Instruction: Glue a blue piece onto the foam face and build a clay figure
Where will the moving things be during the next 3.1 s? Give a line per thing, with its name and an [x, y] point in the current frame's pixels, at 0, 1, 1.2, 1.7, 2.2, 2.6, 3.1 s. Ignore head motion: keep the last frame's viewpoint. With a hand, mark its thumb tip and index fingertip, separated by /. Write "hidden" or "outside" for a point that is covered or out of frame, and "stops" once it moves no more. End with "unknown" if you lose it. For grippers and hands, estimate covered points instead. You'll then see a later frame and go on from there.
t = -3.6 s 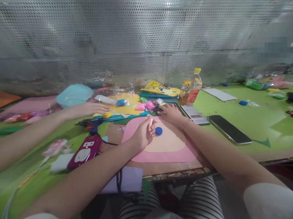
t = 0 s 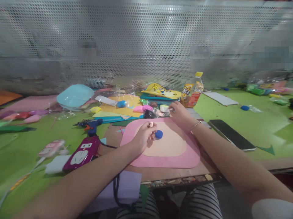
small beige clay figure: [152, 125] [152, 125] [152, 125] [141, 123] [141, 122] [141, 123] [144, 123]
white clay in clear bag: [164, 109] [164, 109] [164, 108] [160, 113] [155, 119] [156, 119] [164, 106]
left hand: [158, 128]/[156, 126] [158, 129]/[156, 126] [158, 129]/[156, 126] [152, 122]/[147, 123] [153, 121]/[145, 122] [153, 122]/[145, 124] [151, 124]/[150, 122]
right hand: [172, 111]/[168, 110] [170, 111]/[167, 110] [171, 112]/[167, 110] [165, 110]/[167, 113] [160, 119]/[160, 118] [159, 119]/[160, 118] [168, 105]/[171, 103]

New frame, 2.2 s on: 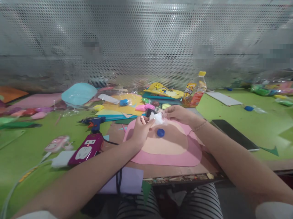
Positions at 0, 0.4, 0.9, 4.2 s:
white clay in clear bag: [157, 118] [158, 118] [166, 105] [163, 107]
pink clay in clear bag: [150, 106] [150, 106] [150, 106] [156, 124]
right hand: [162, 118]/[162, 117] [161, 118]/[162, 116] [170, 104]/[173, 102] [161, 121]/[155, 122]

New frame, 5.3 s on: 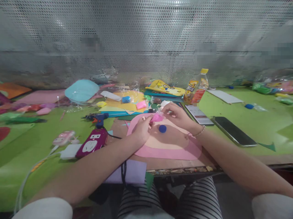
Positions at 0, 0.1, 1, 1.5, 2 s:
right hand: [165, 115]/[162, 114] [165, 116]/[163, 115] [163, 117]/[163, 119] [164, 119]/[163, 118] [165, 123]/[161, 122]

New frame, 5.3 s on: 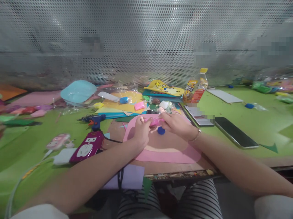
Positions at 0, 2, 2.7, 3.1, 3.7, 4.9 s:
small beige clay figure: [142, 120] [142, 119] [148, 119] [149, 120] [149, 120] [153, 128]
pink clay in clear bag: [156, 122] [154, 118] [153, 106] stops
left hand: [155, 117]/[146, 121] [153, 113]/[146, 122] [158, 118]/[153, 121] [158, 119]/[153, 121] [156, 121]/[154, 122] [155, 120]/[158, 120]
right hand: [160, 122]/[159, 122] [158, 117]/[164, 119] [165, 107]/[166, 114] [163, 111]/[166, 117] [163, 110]/[161, 111] [162, 113]/[160, 115]

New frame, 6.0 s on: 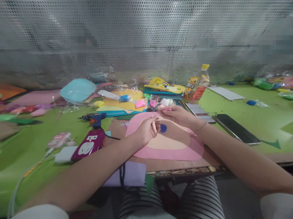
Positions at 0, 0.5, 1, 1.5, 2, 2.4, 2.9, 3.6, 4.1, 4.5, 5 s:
small pink clay piece: [168, 110] [168, 110] [167, 110] [169, 110] [169, 112] [168, 108] [169, 107] [168, 115] [169, 109] [167, 108] [172, 102]
right hand: [163, 113]/[159, 110] [164, 113]/[160, 106] [165, 112]/[159, 107] [167, 105]/[162, 107] [165, 106]/[162, 113] [168, 103]/[160, 106] [165, 108]/[167, 108] [163, 112]/[167, 115] [164, 106]/[168, 111] [166, 106]/[169, 108] [171, 102]/[172, 102]

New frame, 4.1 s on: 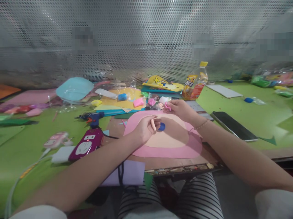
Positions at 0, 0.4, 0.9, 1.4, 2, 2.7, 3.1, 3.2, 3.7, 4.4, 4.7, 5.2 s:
small beige clay figure: [153, 124] [153, 125] [152, 120] [153, 120] [154, 120] [155, 119] [154, 119] [154, 119] [153, 117] [152, 113] [156, 116] [160, 116]
small pink clay piece: [168, 107] [165, 106] [170, 100] [166, 106] [163, 106] [154, 113] [152, 114] [152, 113] [153, 114] [152, 115] [156, 118] [160, 119]
left hand: [156, 117]/[157, 117] [156, 118]/[157, 117] [155, 115]/[156, 116] [151, 112]/[156, 114] [153, 114]/[157, 113] [150, 111]/[156, 112] [150, 110]/[156, 110] [152, 111]/[155, 111] [150, 112]/[154, 111] [151, 110]/[153, 109] [154, 111]/[157, 110] [158, 114]/[161, 112]
right hand: [162, 104]/[166, 110] [165, 105]/[167, 107] [170, 100]/[171, 100] [163, 110]/[165, 107] [163, 108]/[160, 106] [160, 118]/[154, 117] [157, 122]/[150, 118] [156, 122]/[150, 118] [156, 124]/[148, 117] [159, 114]/[154, 112] [159, 114]/[159, 111] [159, 114]/[157, 112]

